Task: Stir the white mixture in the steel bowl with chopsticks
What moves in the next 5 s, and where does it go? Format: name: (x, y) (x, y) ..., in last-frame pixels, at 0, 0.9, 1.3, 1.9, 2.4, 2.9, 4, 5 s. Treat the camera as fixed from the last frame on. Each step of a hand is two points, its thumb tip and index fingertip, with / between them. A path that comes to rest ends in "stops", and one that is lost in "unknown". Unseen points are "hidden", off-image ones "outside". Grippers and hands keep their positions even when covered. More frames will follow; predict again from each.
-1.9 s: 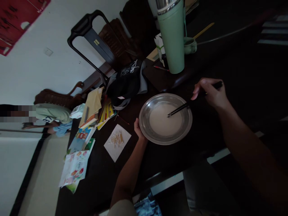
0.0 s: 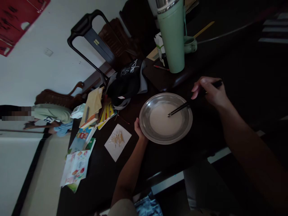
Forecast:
pair of black chopsticks: (193, 100) (186, 101) (181, 105) (193, 99) (193, 99) (193, 100) (184, 108) (183, 106)
right hand: (196, 81)/(190, 93) (190, 86)/(187, 97) (186, 92)/(183, 101) (196, 81)/(190, 93) (198, 80)/(191, 93) (196, 81)/(190, 93) (186, 92)/(182, 99) (186, 92)/(184, 101)

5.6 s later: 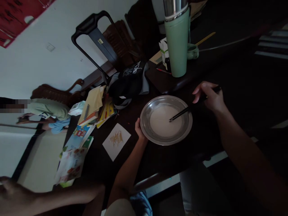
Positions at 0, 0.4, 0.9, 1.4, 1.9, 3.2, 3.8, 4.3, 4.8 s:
pair of black chopsticks: (194, 106) (192, 104) (192, 105) (192, 109) (185, 112) (190, 109) (182, 109) (183, 108) (187, 106)
right hand: (198, 85)/(191, 96) (197, 86)/(190, 96) (196, 87)/(190, 97) (197, 89)/(190, 99) (189, 96)/(186, 105) (194, 92)/(189, 102) (187, 97)/(185, 106) (187, 96)/(185, 105) (191, 92)/(187, 101)

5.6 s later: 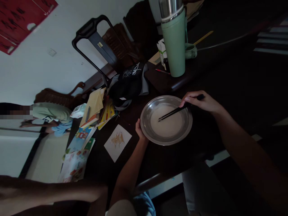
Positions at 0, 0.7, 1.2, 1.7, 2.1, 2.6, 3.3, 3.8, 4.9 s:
pair of black chopsticks: (180, 109) (193, 106) (191, 108) (188, 109) (189, 109) (184, 110) (190, 103) (191, 102) (183, 111)
right hand: (184, 98)/(183, 106) (196, 86)/(191, 98) (192, 89)/(190, 100) (190, 92)/(188, 101) (190, 92)/(187, 101) (186, 96)/(184, 104) (193, 87)/(189, 97) (193, 86)/(191, 97) (186, 96)/(184, 106)

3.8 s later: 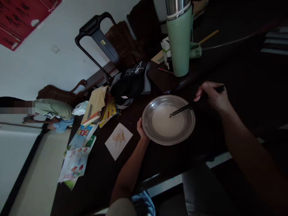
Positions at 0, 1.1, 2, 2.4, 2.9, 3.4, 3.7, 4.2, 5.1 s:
pair of black chopsticks: (195, 103) (186, 111) (184, 110) (186, 110) (184, 108) (187, 104) (185, 111) (183, 107) (183, 108)
right hand: (198, 86)/(195, 97) (190, 96)/(188, 106) (188, 98)/(187, 106) (190, 96)/(188, 105) (188, 96)/(186, 105) (192, 92)/(189, 101) (189, 96)/(187, 105) (188, 96)/(186, 105) (187, 98)/(186, 105)

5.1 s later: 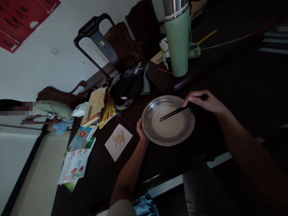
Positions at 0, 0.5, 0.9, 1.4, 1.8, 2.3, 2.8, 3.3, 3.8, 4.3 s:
pair of black chopsticks: (183, 109) (191, 104) (188, 104) (195, 105) (196, 105) (194, 107) (190, 110) (185, 110) (186, 106) (195, 103)
right hand: (186, 98)/(185, 106) (194, 88)/(191, 99) (192, 91)/(189, 101) (197, 87)/(192, 98) (198, 86)/(193, 98) (197, 88)/(193, 99) (192, 93)/(189, 103) (189, 97)/(187, 105) (190, 93)/(188, 102) (198, 86)/(193, 96)

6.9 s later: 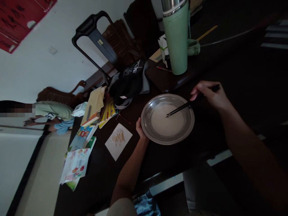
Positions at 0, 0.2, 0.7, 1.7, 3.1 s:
pair of black chopsticks: (191, 103) (189, 108) (185, 109) (183, 105) (186, 104)
right hand: (194, 85)/(190, 96) (192, 90)/(188, 99) (187, 94)/(185, 103) (188, 93)/(186, 102) (190, 90)/(188, 99)

